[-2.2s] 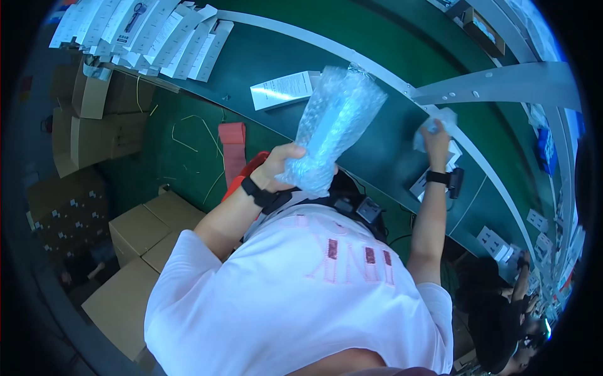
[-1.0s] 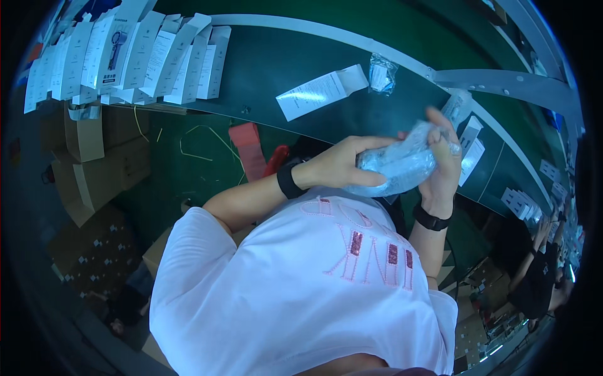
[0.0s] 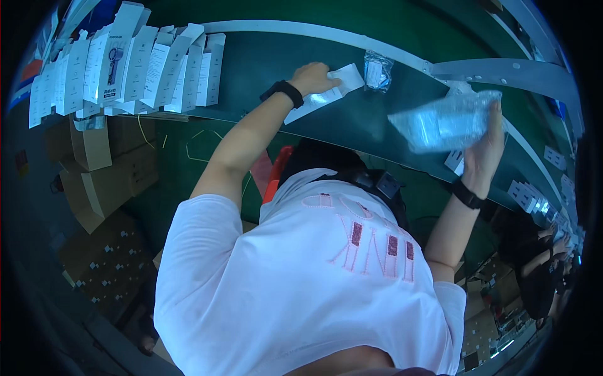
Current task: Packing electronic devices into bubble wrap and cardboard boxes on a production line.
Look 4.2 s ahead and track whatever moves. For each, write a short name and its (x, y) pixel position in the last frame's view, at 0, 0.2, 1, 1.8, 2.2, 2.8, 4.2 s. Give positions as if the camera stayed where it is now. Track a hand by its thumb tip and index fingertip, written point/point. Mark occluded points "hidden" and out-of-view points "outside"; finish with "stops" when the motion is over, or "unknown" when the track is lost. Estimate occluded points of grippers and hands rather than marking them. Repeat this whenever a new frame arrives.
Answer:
bubble-wrapped blue handheld fan: (445, 122) (447, 77) (370, 134) (336, 74) hidden hidden hidden
white product box: (320, 96) (336, 103) (363, 139) (319, 114) (361, 176) (368, 197) (510, 176)
small plastic accessory bag: (378, 71) (378, 71) (378, 71) (439, 33) hidden hidden hidden
bubble-wrapped blue handheld fan: (459, 89) (459, 89) (459, 89) (459, 89) (459, 89) (459, 89) (457, 105)
left hand: (338, 74)/(326, 67) (342, 71)/(338, 81) (354, 114)/(364, 112) (301, 63)/(330, 60) (377, 124)/(397, 113) (375, 181)/(391, 151) (447, 134)/(443, 100)
right hand: (495, 107)/(486, 95) (499, 74)/(490, 61) (380, 153)/(379, 143) (452, 35)/(446, 32) (393, 149)/(391, 143) (408, 170)/(411, 99) (513, 174)/(526, 189)

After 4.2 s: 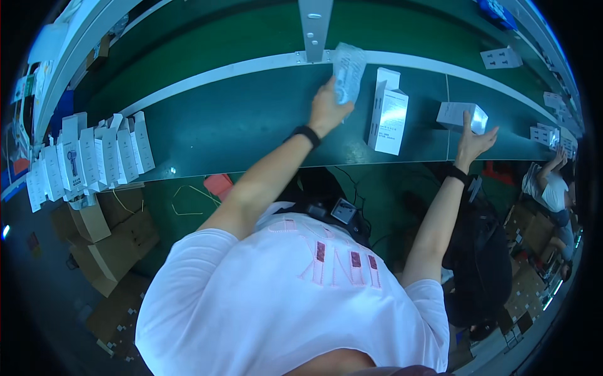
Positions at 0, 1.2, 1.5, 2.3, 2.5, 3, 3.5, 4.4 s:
bubble-wrapped blue handheld fan: (347, 73) (346, 141) (354, 158) (308, 239) (296, 242) (298, 219) (314, 205) (300, 150)
left hand: (351, 110)/(333, 78) (283, 193)/(333, 154) (295, 204)/(333, 156) (271, 219)/(293, 169) (269, 232)/(299, 183) (268, 204)/(293, 151) (306, 184)/(318, 127) (290, 184)/(278, 112)
right hand: (465, 111)/(493, 121) (364, 162)/(414, 120) (370, 190)/(391, 160) (367, 217)/(349, 191) (372, 197)/(333, 181) (353, 226)/(329, 175) (364, 157)/(311, 148) (329, 123)/(316, 66)

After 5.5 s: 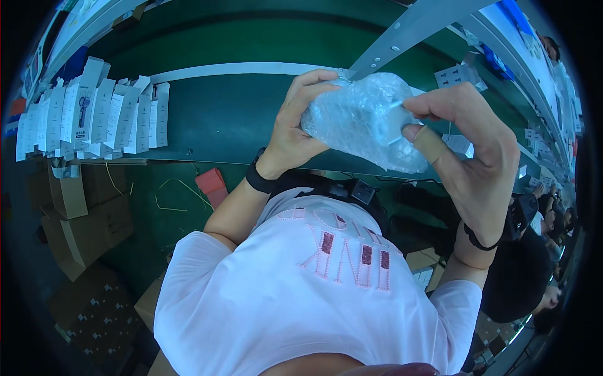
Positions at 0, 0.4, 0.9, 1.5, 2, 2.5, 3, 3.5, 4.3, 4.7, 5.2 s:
bubble-wrapped blue handheld fan: (366, 122) (360, 100) (343, 80) (337, 62) (267, 7) outside outside outside hidden hidden hidden
white product box: (459, 76) (459, 76) (459, 76) (459, 76) (440, 69) (425, 55) (417, 60) (434, 72) (294, 113) (288, 110) (288, 110)
bubble-wrapped blue handheld fan: hidden hidden hidden hidden hidden hidden hidden hidden (426, 61) (432, 63) (438, 65)
left hand: (347, 138)/(342, 93) (348, 129)/(337, 83) (347, 124)/(336, 80) (334, 114)/(323, 70) (298, 23)/(282, 16) outside outside (330, 22)/(305, 6) unknown
right hand: (416, 135)/(418, 112) (409, 113)/(410, 89) (401, 100)/(404, 68) (392, 104)/(407, 63) (432, 72)/(457, 62) (436, 72)/(443, 67) (436, 84)/(439, 81) (433, 80)/(444, 79) (314, 132)/(310, 106) (346, 99)/(354, 91) (405, 40)/(414, 28)

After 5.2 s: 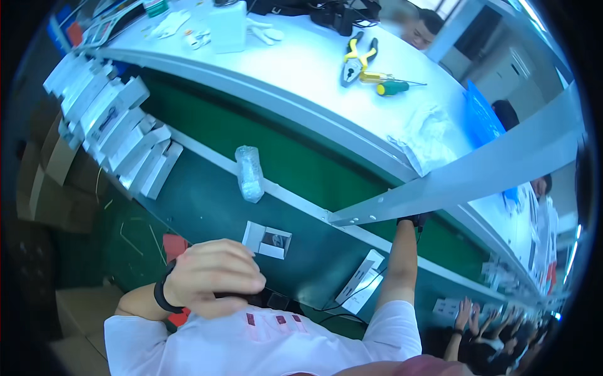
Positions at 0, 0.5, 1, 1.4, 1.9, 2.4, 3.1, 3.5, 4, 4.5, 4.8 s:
white product box: (268, 241) (268, 241) (268, 241) (268, 241) (268, 241) (268, 241) (274, 251) (266, 245) (259, 259) (261, 248) (265, 244)
bubble-wrapped blue handheld fan: (413, 225) (419, 225) (326, 316) (249, 277) (217, 257) (284, 298) (309, 280) (308, 293) (299, 291) (290, 279) (282, 296)
left hand: (245, 306)/(255, 285) (288, 306)/(308, 265) (300, 316)/(335, 270) (251, 289)/(269, 244) (226, 289)/(248, 255) (260, 309)/(275, 294) (298, 228)/(299, 242) (281, 238)/(283, 265) (281, 244)/(278, 249) (282, 238)/(287, 231) (262, 231)/(274, 216)
right hand: (398, 189)/(410, 178) (412, 226)/(426, 216) (306, 325)/(358, 282) (287, 306)/(291, 301) (266, 283)/(256, 275) (347, 299)/(332, 261) (302, 261)/(302, 245) (296, 279)/(292, 263) (287, 266)/(293, 262) (279, 271)/(283, 249) (303, 285)/(308, 265)

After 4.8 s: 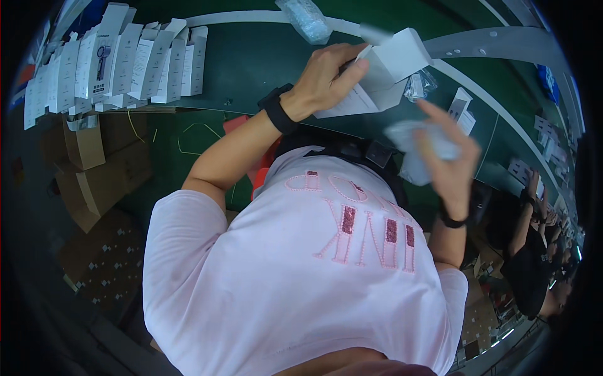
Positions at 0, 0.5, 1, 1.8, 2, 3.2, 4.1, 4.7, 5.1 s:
white product box: (372, 83) (364, 121) (353, 119) (355, 133) (365, 146) (385, 145) (505, 147) (499, 126) (499, 126)
white product box: (461, 113) (461, 113) (461, 113) (461, 113) (461, 113) (461, 113) (449, 126) (468, 127) (366, 121)
bubble-wrapped blue handheld fan: (420, 150) (423, 89) (356, 119) hidden hidden hidden hidden hidden hidden
small plastic accessory bag: (419, 85) (419, 85) (419, 85) (370, 69) hidden hidden hidden hidden hidden
left hand: (368, 67)/(369, 48) (373, 82)/(365, 96) (329, 96)/(345, 86) (326, 70)/(367, 87) (354, 96)/(375, 92) (394, 137)/(402, 87) (456, 131)/(447, 99) (438, 150)/(464, 104) (406, 98)/(395, 92)
right hand: (432, 132)/(435, 106) (465, 69)/(442, 53) (398, 111)/(395, 93) (393, 65)/(395, 49) (376, 116)/(381, 117) (399, 146)/(399, 112) (508, 149)/(520, 154) (513, 132)/(524, 126) (404, 90)/(393, 91)

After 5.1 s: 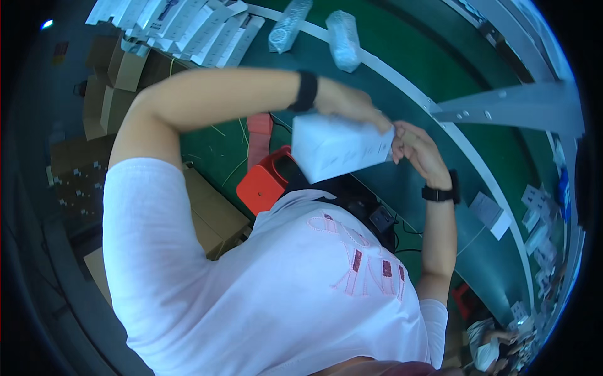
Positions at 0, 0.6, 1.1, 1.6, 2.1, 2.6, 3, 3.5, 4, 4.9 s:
white product box: (341, 146) (343, 118) (326, 80) (326, 80) (326, 80) (326, 80) (326, 80) (349, 110) (317, 121) (321, 90)
bubble-wrapped blue handheld fan: (343, 40) (343, 40) (336, 36) (286, 43) (310, 47) (309, 63) (347, 108) (422, 123) (389, 85) (320, 92)
left hand: (386, 136)/(384, 132) (373, 80)/(348, 64) (314, 70)/(327, 42) (253, 83)/(312, 60) (263, 105)/(309, 64) (250, 105)/(303, 97) (304, 146)/(343, 115) (373, 92)/(367, 90) (342, 87)/(348, 106) (306, 77)/(318, 69)
right hand: (394, 132)/(384, 132) (384, 112)/(384, 111) (392, 59)/(422, 34) (306, 64)/(282, 40) (350, 68)/(347, 53) (339, 86)/(326, 55) (368, 107)/(430, 83) (463, 124)/(458, 122) (428, 59)/(430, 64) (360, 97)/(354, 84)

